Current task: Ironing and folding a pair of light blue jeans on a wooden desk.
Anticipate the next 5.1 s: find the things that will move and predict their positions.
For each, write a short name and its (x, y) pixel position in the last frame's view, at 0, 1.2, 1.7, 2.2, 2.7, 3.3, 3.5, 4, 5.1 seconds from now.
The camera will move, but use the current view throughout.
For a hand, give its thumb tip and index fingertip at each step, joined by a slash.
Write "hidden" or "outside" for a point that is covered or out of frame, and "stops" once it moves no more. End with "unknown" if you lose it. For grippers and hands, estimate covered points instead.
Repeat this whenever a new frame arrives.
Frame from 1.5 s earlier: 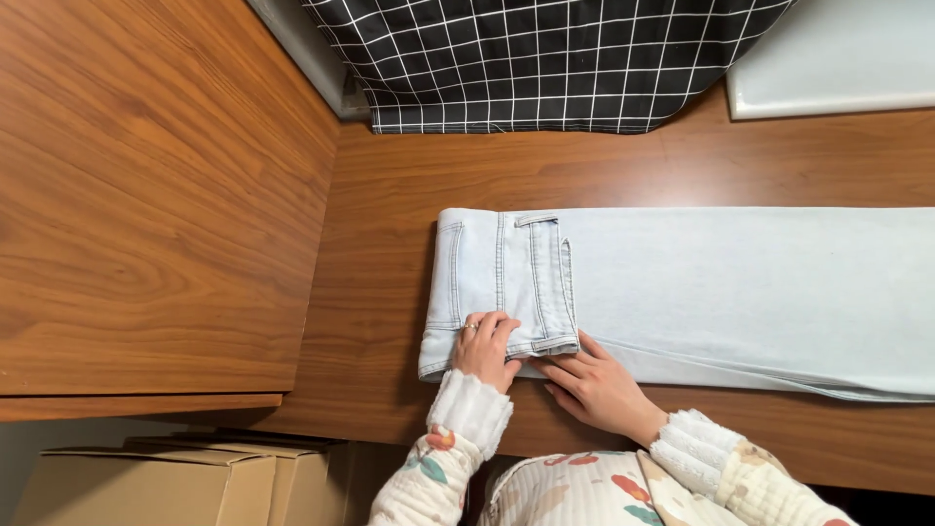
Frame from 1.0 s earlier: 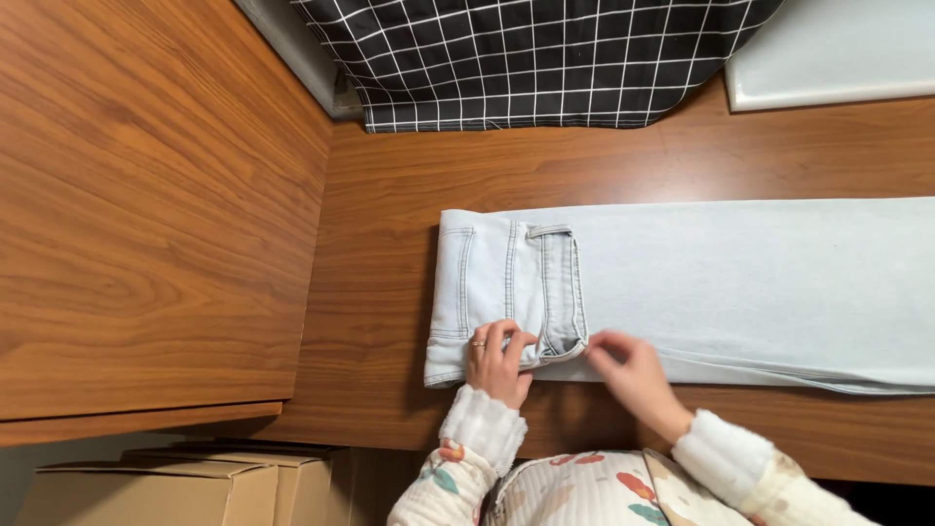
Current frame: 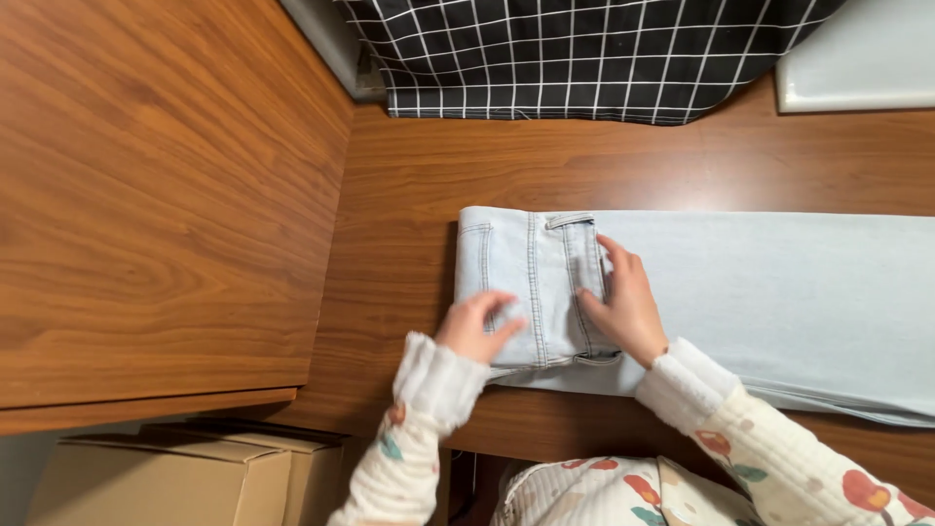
light blue jeans: (687, 297) (642, 388) stops
teal and white iron: hidden hidden outside outside outside (522, 319) (522, 302) (506, 294) (491, 307)
left hand: (526, 324)/(514, 301) (510, 345)/(490, 312) (557, 363)/(583, 339) (555, 370)/(585, 350) (497, 347)/(486, 325) (489, 360)/(457, 349) (494, 365)/(465, 349) (495, 362)/(502, 343) (511, 369)/(507, 353)
right hand: (581, 293)/(600, 234) (651, 395)/(630, 389) outside outside outside (508, 310)/(506, 284) (503, 274)/(508, 251) (494, 274)/(508, 242) (465, 282)/(485, 249)

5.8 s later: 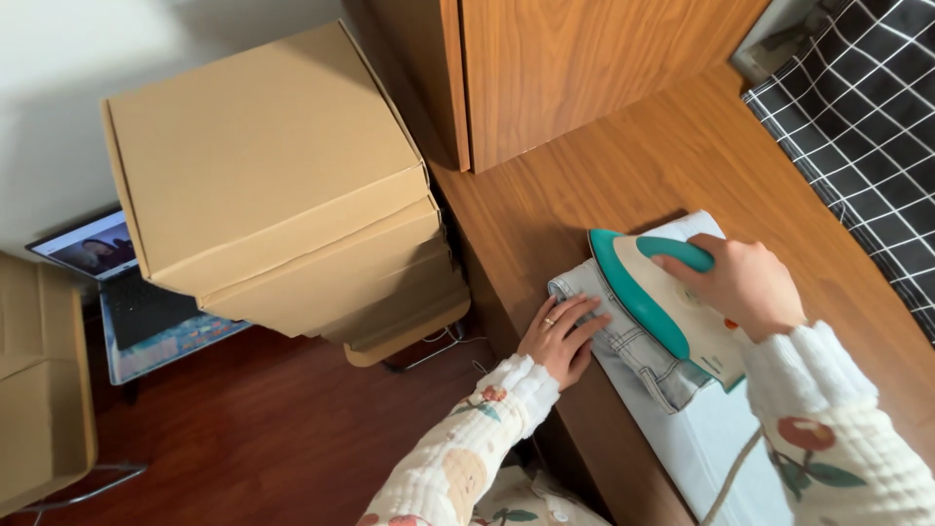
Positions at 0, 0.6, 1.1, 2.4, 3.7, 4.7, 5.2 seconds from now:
teal and white iron: (669, 304) (696, 334) (655, 289) (659, 280) (707, 334) (679, 299) (687, 318)
left hand: (587, 341)/(609, 321) (586, 338)/(608, 321) (584, 340)/(608, 320) (586, 334)/(609, 314) (580, 339)/(605, 318) (654, 372)/(648, 360) (648, 371)/(645, 361)
right hand: (659, 261)/(687, 264) (677, 286)/(705, 287) (643, 239)/(680, 228) (645, 221)/(683, 224) (721, 308)/(727, 265) (682, 269)/(690, 230) (696, 282)/(701, 246)

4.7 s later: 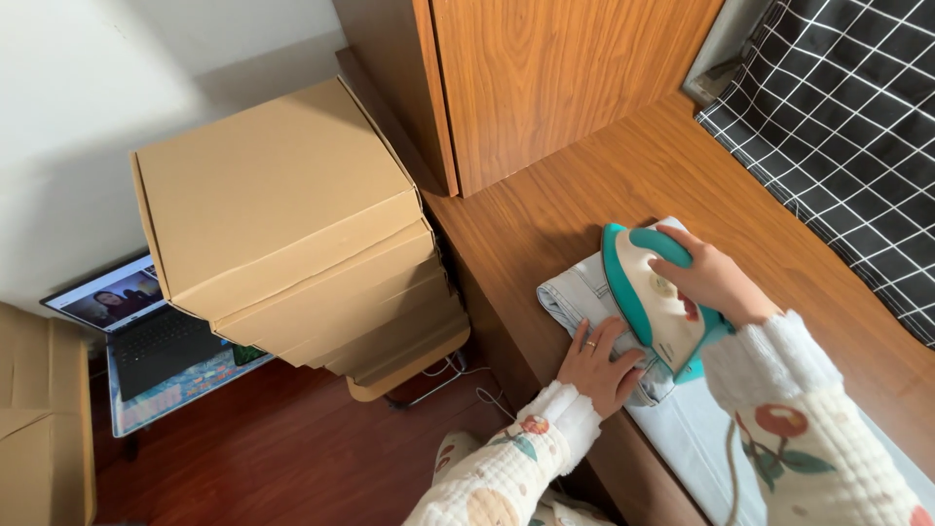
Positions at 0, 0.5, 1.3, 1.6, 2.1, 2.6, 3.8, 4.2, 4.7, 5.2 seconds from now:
teal and white iron: (657, 298) (665, 312) (661, 312) (641, 281) (690, 339) (645, 280) (713, 326) (694, 278) (749, 337) (709, 381)
left hand: (643, 368)/(636, 358) (638, 369)/(634, 359) (638, 370)/(635, 359) (641, 373)/(633, 360) (632, 379)/(630, 366) (631, 380)/(628, 368) (630, 380)/(634, 372) (629, 381)/(634, 371) (625, 382)/(629, 374) (617, 370)/(604, 340)
right hand: (656, 269)/(660, 235) (668, 277)/(670, 246) (665, 276)/(670, 244) (638, 248)/(654, 215) (687, 319)/(697, 278) (639, 247)/(658, 217) (711, 281)/(725, 256) (701, 239)/(715, 217) (750, 290)/(763, 266) (716, 348)/(701, 308)

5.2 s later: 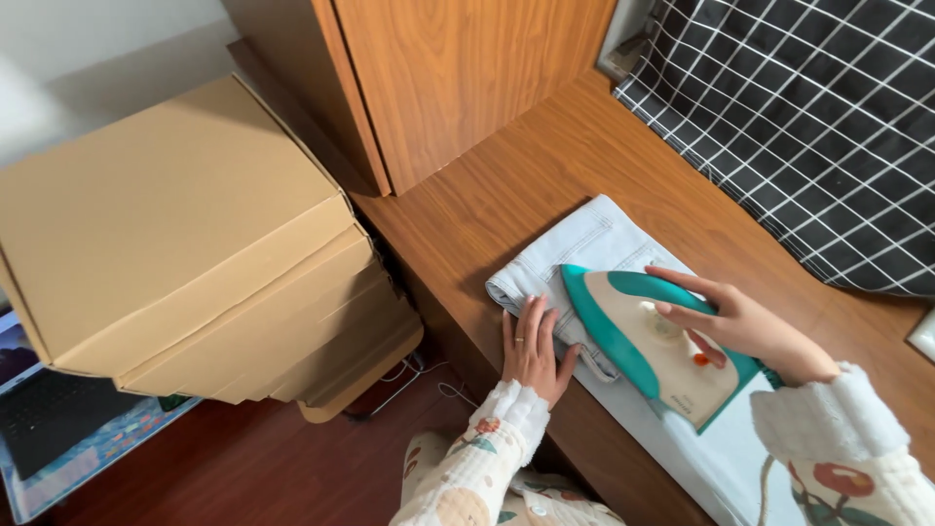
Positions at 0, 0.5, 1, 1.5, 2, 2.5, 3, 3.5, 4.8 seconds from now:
teal and white iron: (660, 339) (585, 265) (660, 330) (575, 257) (646, 315) (634, 305) (577, 276) (637, 334) (631, 312)
left hand: (575, 343)/(559, 315) (576, 336)/(557, 310) (577, 339)/(557, 309) (576, 336)/(558, 309) (574, 336)/(558, 310) (561, 331)/(543, 325) (520, 327)/(520, 325) (517, 317)/(517, 319) (577, 340)/(565, 321)
right hand: (663, 307)/(644, 271) (579, 230)/(574, 203) (673, 316)/(649, 274) (565, 231)/(563, 199) (642, 292)/(621, 257) (646, 282)/(616, 242) (564, 240)/(545, 221) (643, 312)/(608, 275) (623, 299)/(605, 259)

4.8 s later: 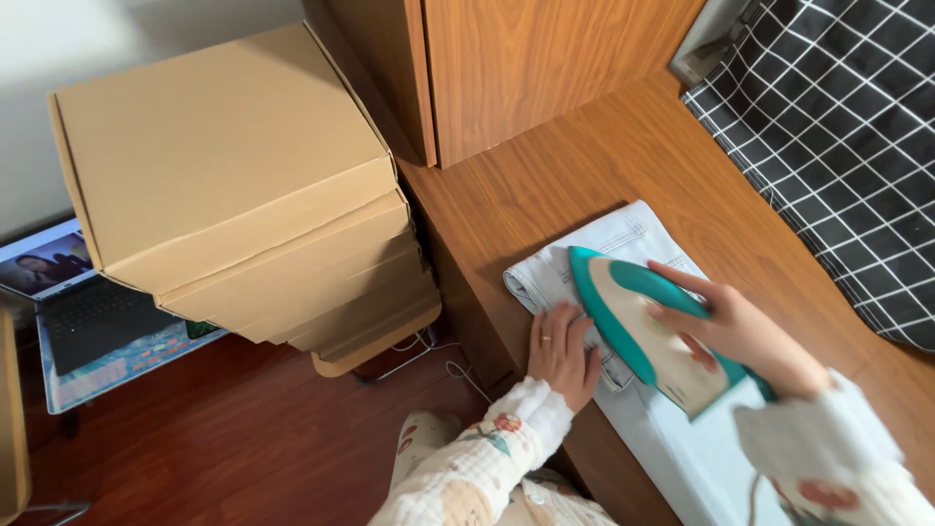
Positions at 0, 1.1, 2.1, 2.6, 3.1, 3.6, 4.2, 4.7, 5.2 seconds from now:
teal and white iron: (657, 327) (636, 298) (689, 361) (649, 278) (629, 282) (625, 287) (639, 311) (649, 330) (655, 334)
left hand: (595, 345)/(585, 324) (588, 354)/(593, 327) (549, 258)/(560, 231) (558, 294)/(551, 269) (542, 312)/(543, 283) (541, 312)/(541, 283) (539, 313)/(539, 284) (537, 314)/(536, 285) (589, 361)/(596, 344)
right hand: (652, 312)/(640, 268) (630, 273)/(629, 236) (688, 339)/(684, 294) (642, 244)/(649, 212) (627, 254)/(630, 227) (622, 254)/(630, 226) (639, 287)/(643, 256) (652, 312)/(670, 277) (658, 312)/(678, 282)

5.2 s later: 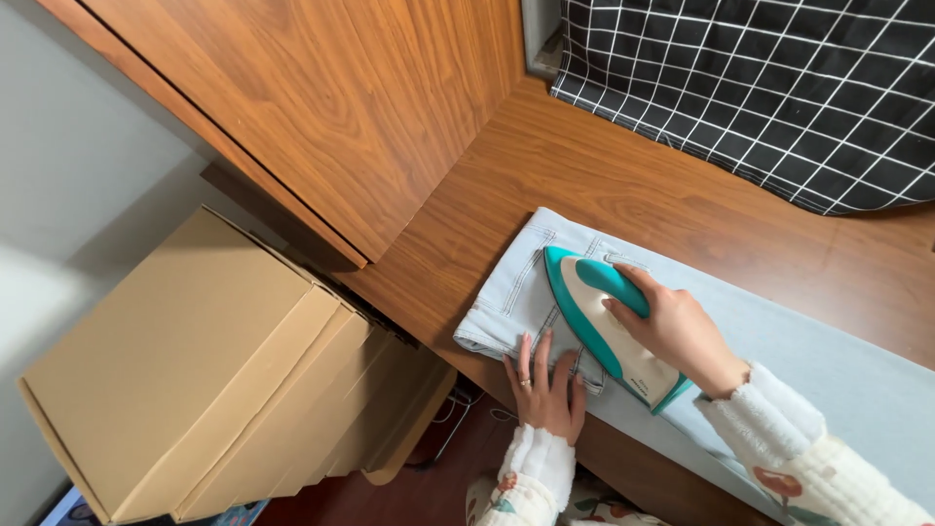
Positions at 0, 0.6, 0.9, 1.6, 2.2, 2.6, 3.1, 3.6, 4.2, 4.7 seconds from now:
teal and white iron: (617, 324) (619, 329) (641, 335) (556, 305) (583, 328) (527, 294) (619, 348) (576, 316) (587, 263) (686, 319)
right hand: (607, 305)/(614, 266) (608, 308)/(614, 267) (617, 307)/(612, 264) (530, 274)/(524, 248) (563, 300)/(556, 267) (502, 268)/(494, 243) (611, 335)/(594, 294) (558, 290)/(555, 254) (569, 228)/(573, 200) (661, 289)/(658, 244)

